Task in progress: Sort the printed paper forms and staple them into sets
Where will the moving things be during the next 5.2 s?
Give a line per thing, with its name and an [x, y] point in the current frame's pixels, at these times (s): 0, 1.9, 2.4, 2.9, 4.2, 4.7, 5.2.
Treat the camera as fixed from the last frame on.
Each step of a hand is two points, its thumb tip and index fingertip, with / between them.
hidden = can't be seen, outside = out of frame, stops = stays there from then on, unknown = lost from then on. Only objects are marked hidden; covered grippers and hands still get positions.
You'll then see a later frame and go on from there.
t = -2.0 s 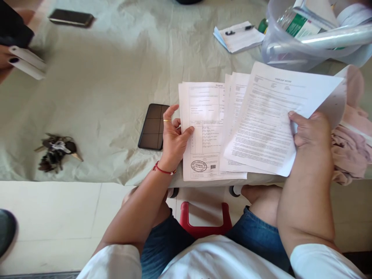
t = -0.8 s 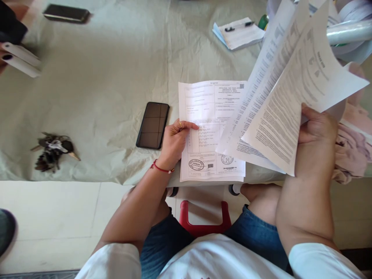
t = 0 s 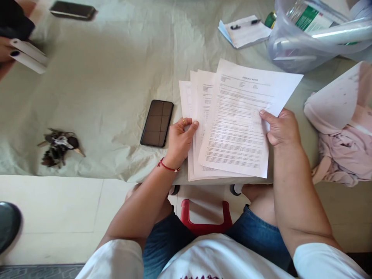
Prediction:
stack of printed paper forms: [235, 122] [246, 121] [240, 125] [245, 124] [244, 131] [238, 135] [228, 126]
left hand: [202, 120]/[195, 127] [197, 121]/[188, 103] [198, 118]/[201, 119] [202, 123]/[184, 101] [200, 124]/[198, 119] [199, 117]/[204, 118] [208, 116]/[208, 110]
right hand: [255, 110]/[265, 107] [280, 109]/[289, 101] [264, 111]/[268, 102] [275, 111]/[282, 102] [275, 109]/[276, 106] [263, 117]/[262, 114] [250, 124]/[257, 111]

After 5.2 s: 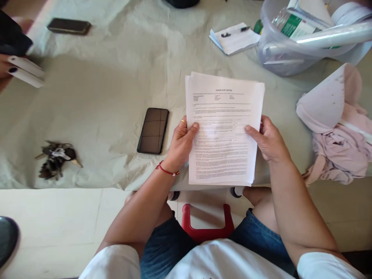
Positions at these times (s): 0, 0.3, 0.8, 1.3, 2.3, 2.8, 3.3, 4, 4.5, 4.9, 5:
stack of printed paper forms: [223, 130] [228, 90] [253, 92] [244, 98] [235, 131] [232, 152] [232, 176] [229, 178] [226, 185] [229, 181] [231, 182]
left hand: [202, 122]/[202, 116] [195, 114]/[197, 102] [220, 141]/[215, 121] [222, 149]/[215, 125] [204, 125]/[212, 123] [209, 130]/[214, 135] [232, 144]/[231, 153] [229, 144]/[224, 157] [210, 143]/[208, 154] unknown
right hand: [244, 127]/[251, 114] [248, 135]/[248, 121] [268, 135]/[273, 107] unknown

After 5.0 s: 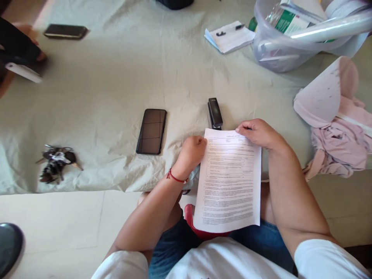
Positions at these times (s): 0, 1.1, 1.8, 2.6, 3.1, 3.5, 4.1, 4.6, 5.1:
stack of printed paper forms: [230, 180] [242, 166] [240, 166] [241, 167] [234, 177] [235, 162] [225, 136] [234, 118] [225, 122]
left hand: [202, 142]/[200, 149] [207, 140]/[207, 147] [207, 139]/[209, 147] [211, 138]/[210, 146] [210, 147]/[209, 151] [220, 145]/[217, 149] [195, 111]/[191, 118] [213, 129]/[216, 134] [204, 118]/[206, 123]
right hand: [236, 130]/[237, 136] [237, 121]/[236, 126] [231, 133]/[212, 118] [228, 135]/[212, 120] [241, 128]/[232, 120] [280, 144]/[265, 143] [249, 121]/[247, 115] [259, 114]/[262, 109] [251, 121]/[255, 123]

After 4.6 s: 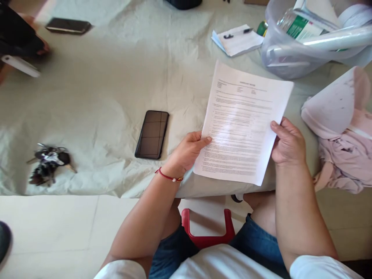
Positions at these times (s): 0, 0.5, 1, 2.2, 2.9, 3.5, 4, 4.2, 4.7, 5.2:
stack of printed paper forms: [241, 126] [230, 128] [241, 127] [239, 126] [237, 125] [235, 125] [230, 131] [230, 133] [228, 136] [238, 133]
left hand: [219, 137]/[221, 141] [210, 125]/[210, 129] [204, 130]/[204, 129] [196, 119]/[195, 122] [190, 118]/[189, 121] [189, 117]/[189, 121] [198, 119]/[195, 120] [199, 119]/[196, 119] [195, 125]/[187, 128] [198, 127]/[198, 126]
right hand: [268, 122]/[270, 117] [258, 130]/[261, 131] [281, 122]/[282, 124] [275, 126]/[282, 124] [291, 125]/[296, 119] [296, 122]/[302, 116] [258, 130]/[259, 125] [257, 133]/[257, 128] [253, 133]/[256, 128] [267, 128]/[272, 121]

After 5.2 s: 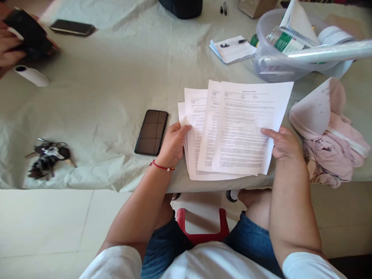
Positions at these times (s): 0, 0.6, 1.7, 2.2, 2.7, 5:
stack of printed paper forms: [231, 132] [232, 134] [213, 131] [214, 131] [216, 134] [222, 130]
left hand: [195, 125]/[195, 125] [190, 127]/[188, 125] [190, 123]/[183, 128] [190, 123]/[184, 127] [191, 124]/[184, 127] [200, 122]/[204, 124]

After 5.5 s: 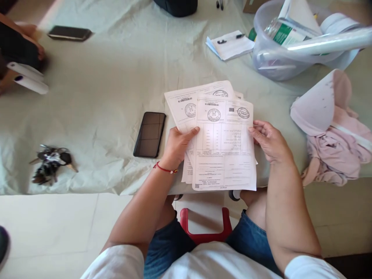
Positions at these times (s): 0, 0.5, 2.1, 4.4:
stack of printed paper forms: [220, 139] [234, 137] [223, 148] [219, 156]
left hand: [203, 126]/[199, 123] [203, 126]/[201, 127] [200, 123]/[201, 136] unknown
right hand: [247, 129]/[252, 123] [274, 122]/[279, 125] [242, 128]/[244, 123] [252, 185]/[245, 189]

